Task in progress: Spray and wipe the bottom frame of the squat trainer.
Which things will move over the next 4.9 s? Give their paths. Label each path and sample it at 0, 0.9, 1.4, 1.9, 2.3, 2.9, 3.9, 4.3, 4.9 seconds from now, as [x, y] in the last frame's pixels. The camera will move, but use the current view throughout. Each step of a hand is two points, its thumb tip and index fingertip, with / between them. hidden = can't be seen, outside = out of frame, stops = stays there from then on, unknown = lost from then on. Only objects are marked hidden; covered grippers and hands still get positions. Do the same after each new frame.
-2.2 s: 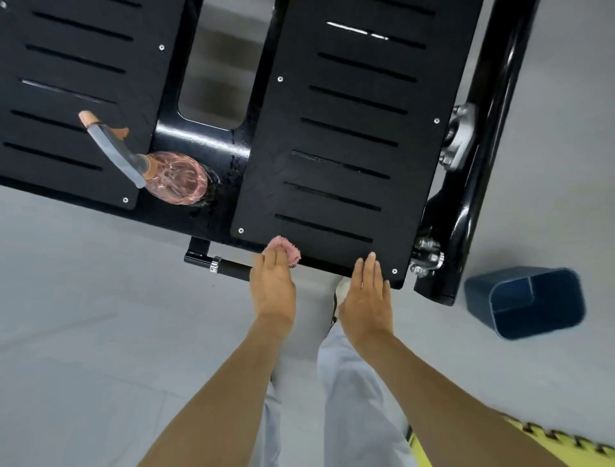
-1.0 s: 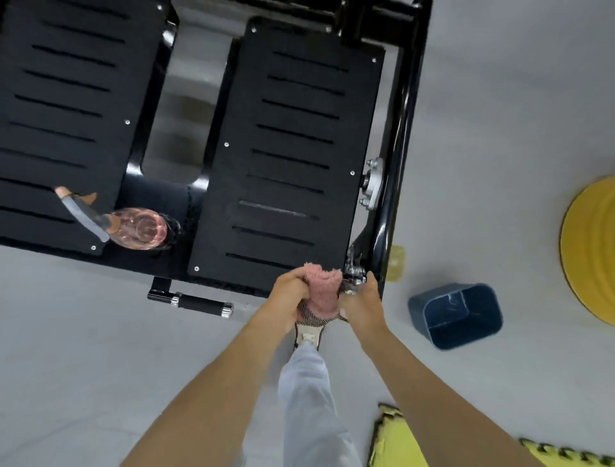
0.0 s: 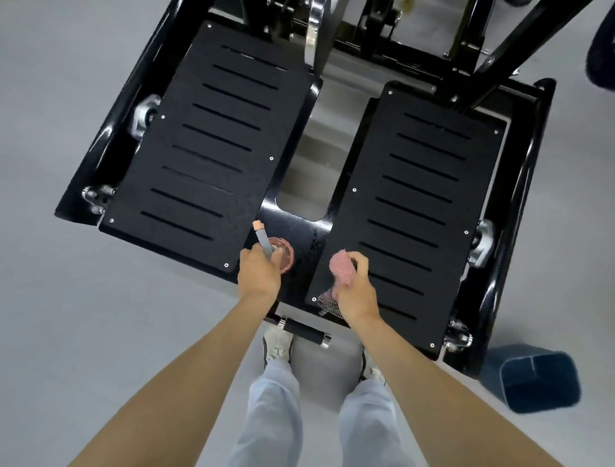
pink spray bottle with grey trigger: [275, 252] [281, 287] [247, 322] [252, 324] [335, 283] [367, 258] stops
pink cleaning cloth: [339, 275] [253, 318] [296, 323] [311, 324] [354, 312] [342, 309] [306, 275] [254, 264] [257, 230]
left hand: [276, 246]/[266, 251] [309, 250]/[304, 241] [272, 290]/[275, 278] [268, 284]/[271, 275] [349, 267]/[343, 268] [358, 275]/[345, 229] [303, 288]/[309, 262] [279, 272]/[272, 263] [260, 252]/[258, 225]
right hand: [346, 292]/[344, 254] [283, 274]/[264, 281] [291, 320]/[289, 330] [305, 324]/[305, 333] [336, 328]/[339, 321] [342, 324]/[332, 311] [319, 299]/[327, 264] [321, 299]/[333, 270] [313, 295]/[332, 264]

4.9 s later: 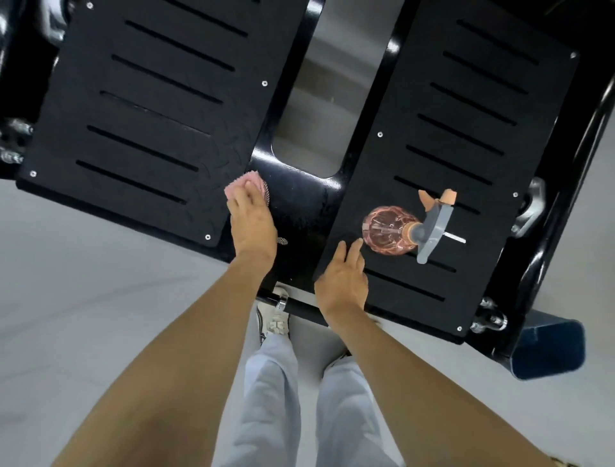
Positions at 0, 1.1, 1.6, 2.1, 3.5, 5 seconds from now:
pink spray bottle with grey trigger: [401, 231] [401, 231] [401, 231] [401, 231] outside [501, 358]
pink cleaning cloth: [247, 190] [306, 209] [233, 250] [344, 316] [590, 433] [537, 428]
left hand: [252, 220]/[248, 183] [280, 234]/[318, 204] [240, 285]/[243, 242] [343, 327]/[349, 301] outside [554, 346]/[547, 336]
right hand: [323, 276]/[347, 236] [339, 287]/[345, 263] [333, 316]/[334, 299] [363, 306]/[349, 319] [587, 391]/[575, 406] [558, 395]/[545, 395]

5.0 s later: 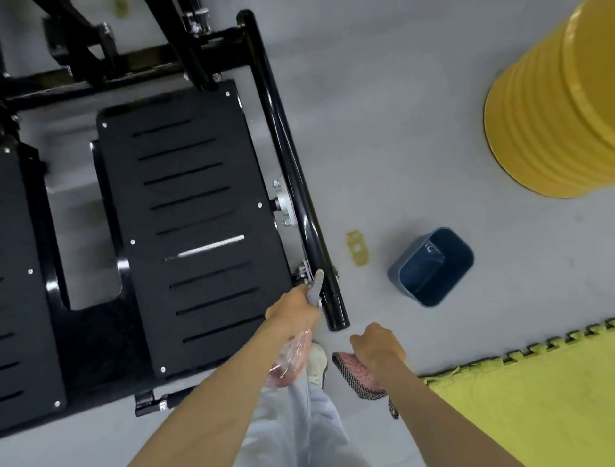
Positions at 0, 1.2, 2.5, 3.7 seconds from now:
pink spray bottle with grey trigger: [292, 345] [256, 87] [213, 185] [213, 185]
pink cleaning cloth: [360, 376] [335, 145] [298, 180] [219, 14]
left hand: [314, 311]/[317, 302] [258, 51]/[256, 42] [225, 187]/[186, 218] [222, 28]/[218, 27]
right hand: [361, 337]/[365, 340] [321, 123]/[327, 131] [296, 174]/[297, 173] [258, 59]/[264, 46]

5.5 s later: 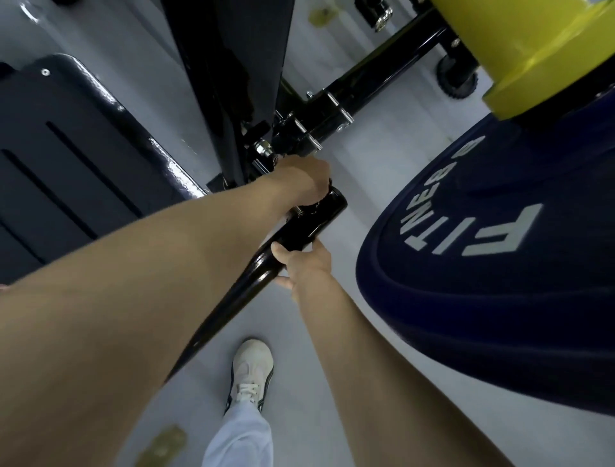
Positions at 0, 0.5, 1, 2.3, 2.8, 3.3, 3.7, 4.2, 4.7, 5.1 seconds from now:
pink cleaning cloth: hidden [279, 181] [258, 190] hidden hidden [326, 200] [290, 224] [264, 251] [167, 340] [259, 245]
right hand: [268, 247]/[301, 232] [291, 245]/[299, 230] [269, 248]/[300, 234] [328, 268]/[328, 261] unknown

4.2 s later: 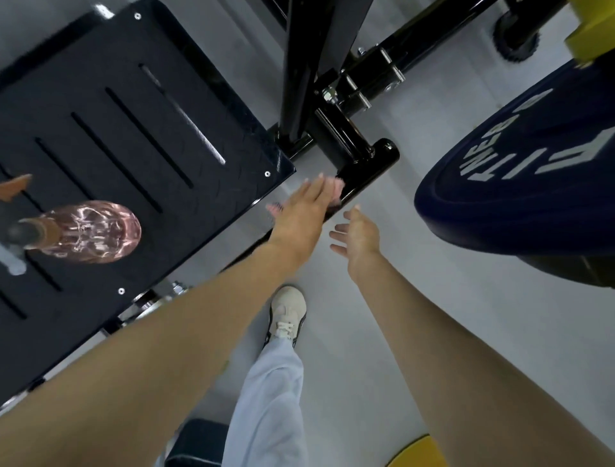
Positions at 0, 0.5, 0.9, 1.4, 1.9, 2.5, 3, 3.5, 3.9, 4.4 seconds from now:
pink cleaning cloth: [322, 194] [236, 264] [318, 189] [338, 167] [289, 234] [336, 200] [283, 240] [263, 260] [232, 251] [266, 238]
left hand: [313, 218]/[334, 178] [215, 300]/[265, 271] [310, 205]/[318, 172] [334, 175]/[336, 159] [265, 268]/[287, 255] [316, 237]/[318, 223] [275, 278]/[285, 257] [250, 285]/[292, 267] [223, 260]/[226, 243] [258, 265]/[294, 232]
right hand: [354, 209]/[340, 217] [328, 217]/[322, 231] [354, 192]/[340, 203] [353, 190]/[352, 199] [367, 216]/[375, 183] [355, 251]/[356, 236] [357, 259]/[350, 265] [302, 240]/[296, 245] [282, 241]/[291, 250] [320, 267]/[338, 230]

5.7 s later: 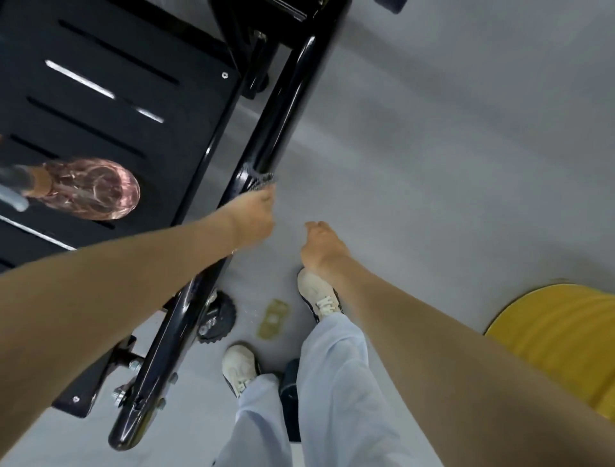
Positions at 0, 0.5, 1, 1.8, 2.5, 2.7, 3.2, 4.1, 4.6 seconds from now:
pink cleaning cloth: [259, 182] [207, 266] [182, 281] [151, 324] [119, 424] [154, 386] [117, 409] [119, 426] [117, 444]
left hand: [249, 219]/[254, 212] [185, 307]/[224, 266] [197, 303]/[193, 258] [153, 334]/[160, 321] [118, 465]/[133, 408] [181, 427]/[165, 380] [111, 442]/[120, 400] [125, 418]/[123, 410] [145, 436]/[126, 425]
right hand: [314, 243]/[308, 224] [311, 251]/[307, 234] [240, 269]/[207, 222] [188, 299]/[206, 229] [165, 330]/[154, 285] [150, 356]/[138, 318] [143, 416]/[124, 369] [121, 415]/[105, 373] [187, 367]/[139, 340]

